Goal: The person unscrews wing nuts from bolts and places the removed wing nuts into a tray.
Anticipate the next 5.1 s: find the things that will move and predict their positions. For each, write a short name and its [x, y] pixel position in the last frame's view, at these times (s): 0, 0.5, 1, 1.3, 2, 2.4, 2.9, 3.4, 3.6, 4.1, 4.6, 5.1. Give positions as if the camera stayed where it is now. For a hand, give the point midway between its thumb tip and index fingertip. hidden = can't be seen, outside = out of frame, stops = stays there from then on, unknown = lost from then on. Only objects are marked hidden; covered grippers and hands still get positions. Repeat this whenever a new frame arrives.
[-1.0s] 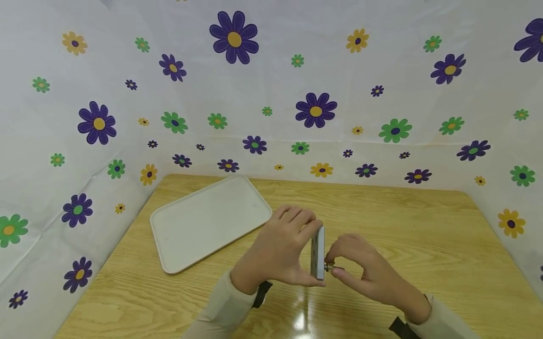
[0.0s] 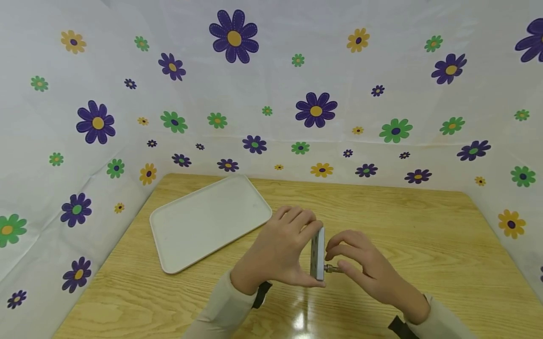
right hand: [319, 253] [316, 263] [314, 261] [315, 262] [316, 261] [315, 264] [314, 266] [321, 265] [317, 268] [320, 265] [315, 265] [315, 262]

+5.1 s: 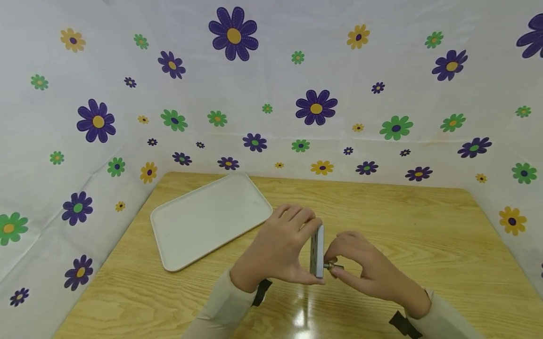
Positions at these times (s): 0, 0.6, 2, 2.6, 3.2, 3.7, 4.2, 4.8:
metal wing nut: [331, 266] [327, 263] [330, 266] [329, 266] [333, 264] [332, 263] [331, 269] [322, 281]
metal plate with bolt: [317, 251] [316, 251] [316, 251] [317, 251] [317, 250] [316, 249] [315, 254] [307, 264]
left hand: [312, 250] [311, 249] [311, 249] [312, 249] [312, 248] [311, 248] [310, 252] [302, 262]
right hand: [315, 259] [313, 262] [316, 257] [317, 263] [318, 255] [317, 258] [315, 263] [308, 274]

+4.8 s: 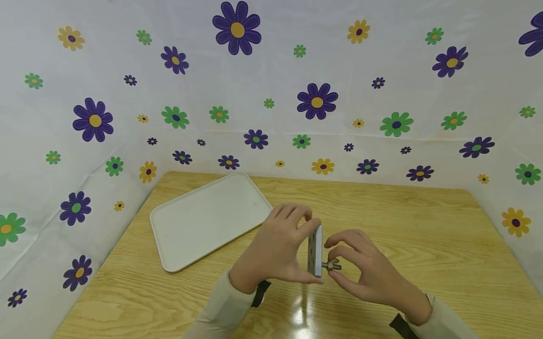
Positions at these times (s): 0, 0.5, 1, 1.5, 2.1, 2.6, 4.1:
metal wing nut: [333, 266] [333, 258] [334, 252] [334, 256] [329, 263] [330, 262] [333, 259]
metal plate with bolt: [316, 251] [315, 244] [319, 239] [316, 242] [314, 248] [313, 247] [315, 243]
left hand: [310, 249] [309, 243] [313, 239] [311, 242] [307, 247] [307, 247] [310, 243]
right hand: [317, 260] [318, 253] [323, 250] [317, 247] [313, 258] [313, 257] [314, 251]

